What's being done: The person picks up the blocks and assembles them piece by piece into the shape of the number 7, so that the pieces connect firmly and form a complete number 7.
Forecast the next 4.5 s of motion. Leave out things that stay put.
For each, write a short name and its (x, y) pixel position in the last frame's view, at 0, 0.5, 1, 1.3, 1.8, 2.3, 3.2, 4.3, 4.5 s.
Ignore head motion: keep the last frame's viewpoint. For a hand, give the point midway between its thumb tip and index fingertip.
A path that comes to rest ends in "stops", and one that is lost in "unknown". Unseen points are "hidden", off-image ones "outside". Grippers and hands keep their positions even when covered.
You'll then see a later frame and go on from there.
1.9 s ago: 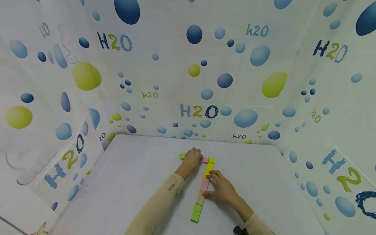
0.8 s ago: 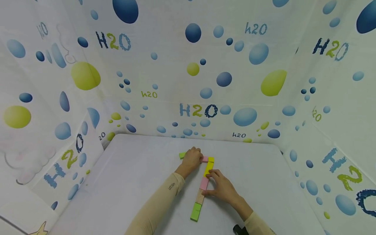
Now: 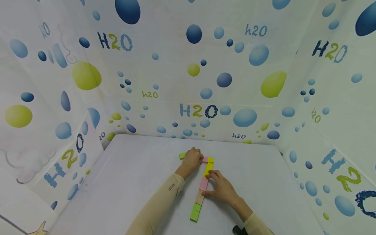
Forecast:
long green wooden block: (183, 156) (183, 156) (184, 156) (185, 156) (186, 155) (186, 157) (189, 160) (191, 159) (192, 159)
left hand: (198, 159) (199, 160) (193, 157) (187, 156) (181, 156) (180, 157) (183, 160) stops

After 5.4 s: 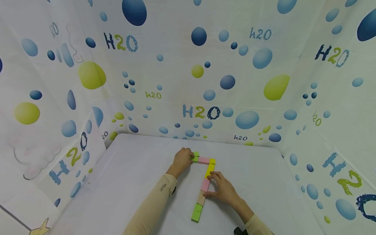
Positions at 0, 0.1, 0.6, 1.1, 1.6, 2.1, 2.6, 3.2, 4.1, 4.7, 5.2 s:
left hand: (189, 160) (189, 159) (189, 160) (189, 159) (189, 159) (191, 156) (193, 154) (193, 153) (192, 152) (189, 151) (185, 151)

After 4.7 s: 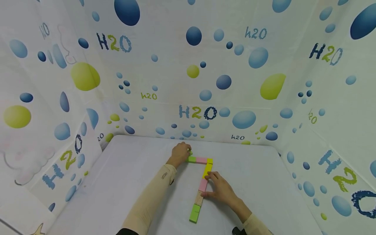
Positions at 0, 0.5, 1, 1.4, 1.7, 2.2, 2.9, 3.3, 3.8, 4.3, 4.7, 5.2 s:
small green wooden cube: (190, 153) (186, 152) (184, 153) (183, 155) (182, 155) (180, 157) stops
left hand: (186, 152) (183, 151) (180, 152) (178, 153) (177, 154) (176, 154) stops

